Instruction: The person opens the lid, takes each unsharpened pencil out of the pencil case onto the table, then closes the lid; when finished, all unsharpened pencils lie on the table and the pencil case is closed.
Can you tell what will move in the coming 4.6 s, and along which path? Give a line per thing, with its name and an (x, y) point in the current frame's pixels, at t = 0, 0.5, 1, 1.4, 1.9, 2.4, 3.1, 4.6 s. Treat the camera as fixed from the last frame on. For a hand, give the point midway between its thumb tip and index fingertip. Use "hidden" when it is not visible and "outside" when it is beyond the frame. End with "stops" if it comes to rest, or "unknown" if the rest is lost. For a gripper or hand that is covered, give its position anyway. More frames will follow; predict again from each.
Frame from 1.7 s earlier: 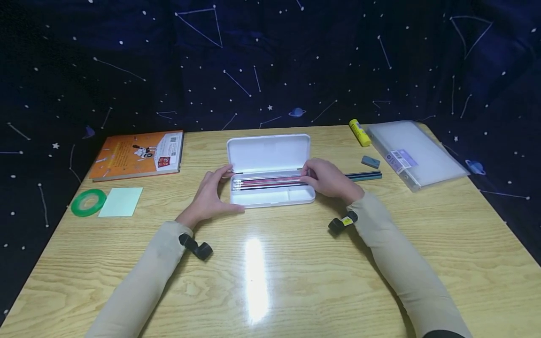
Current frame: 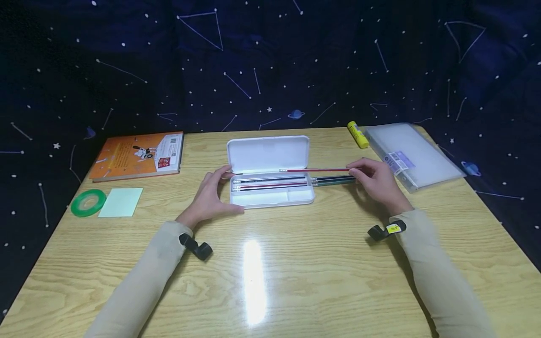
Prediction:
red striped pencil: (316, 170) (337, 174) (349, 178) (347, 183) stops
right hand: (354, 169) (373, 169) (386, 173) (380, 179) (377, 184) (376, 184) (373, 180) (305, 175)

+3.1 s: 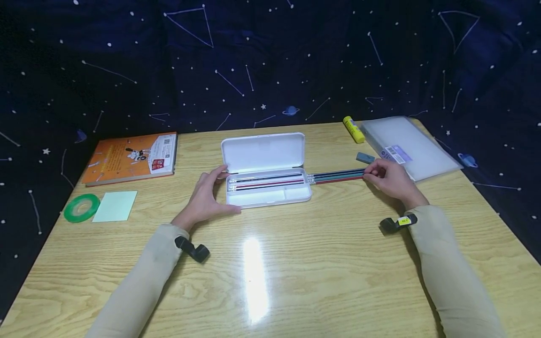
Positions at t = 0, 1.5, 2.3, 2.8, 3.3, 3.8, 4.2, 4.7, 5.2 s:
black striped pencil: (266, 177) (265, 178) (265, 178) (266, 174) (269, 177) (276, 173) (296, 171) (327, 173) (345, 182)
right hand: (369, 176) (301, 173) (298, 175) (302, 172) (301, 174) (312, 169) (332, 169) (363, 173) (381, 177)

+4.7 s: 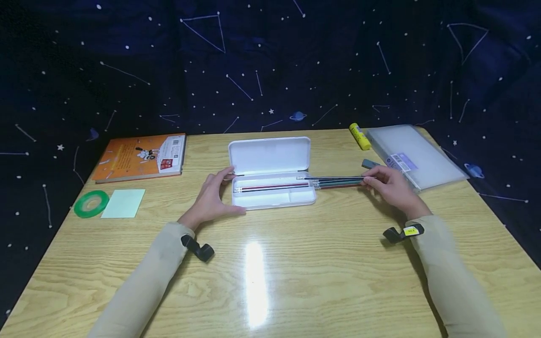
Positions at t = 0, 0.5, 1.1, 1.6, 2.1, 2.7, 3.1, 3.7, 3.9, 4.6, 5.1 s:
black striped pencil: (334, 177) (352, 188) (350, 192) (351, 191) (350, 189) stops
right hand: (369, 179) (387, 184) (383, 188) (379, 187) (379, 186) (355, 182) (324, 177) (302, 182) (303, 187) (302, 183) (302, 180)

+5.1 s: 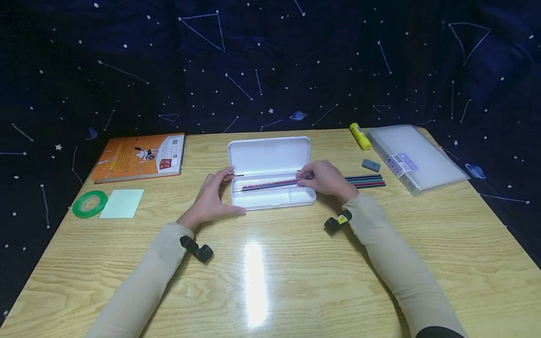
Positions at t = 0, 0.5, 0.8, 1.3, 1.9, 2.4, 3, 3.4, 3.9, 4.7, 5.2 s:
red striped pencil: (270, 184) (271, 180) (271, 178) (278, 174) (298, 172) (316, 179) (333, 185) (349, 188) stops
right hand: (302, 180) (303, 181) (305, 178) (314, 174) (332, 174) (351, 180) (369, 187) (383, 188) (387, 192) (383, 189) (383, 187)

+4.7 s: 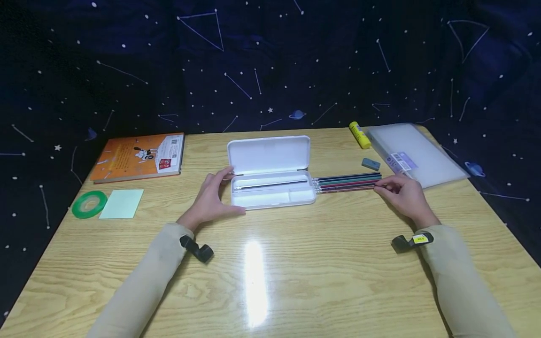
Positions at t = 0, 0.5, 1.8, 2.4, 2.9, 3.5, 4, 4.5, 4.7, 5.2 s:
black and white striped pencil: (271, 185) (271, 185) (271, 185) (270, 185) (270, 185) (274, 179) (283, 178) (312, 176) (326, 176) (350, 179)
right hand: (382, 187) (383, 185) (319, 175) (304, 181) (303, 180) (308, 174) (317, 174) (351, 174) (366, 175) (388, 179)

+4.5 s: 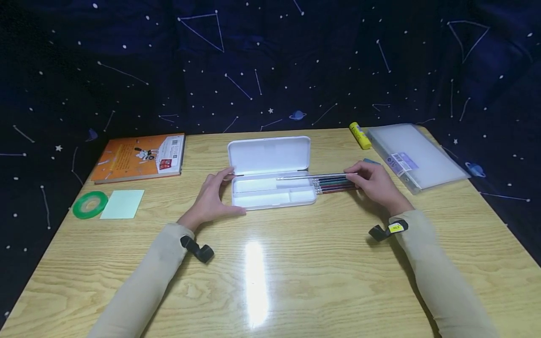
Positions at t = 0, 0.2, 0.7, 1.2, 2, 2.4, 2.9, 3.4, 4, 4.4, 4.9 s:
black and white striped pencil: (312, 177) (327, 176) (351, 179) (356, 194) (351, 192) stops
right hand: (351, 174) (366, 175) (388, 179) (393, 187) (385, 190) (383, 189) (377, 189) (348, 182) (311, 183) (309, 189) (309, 193)

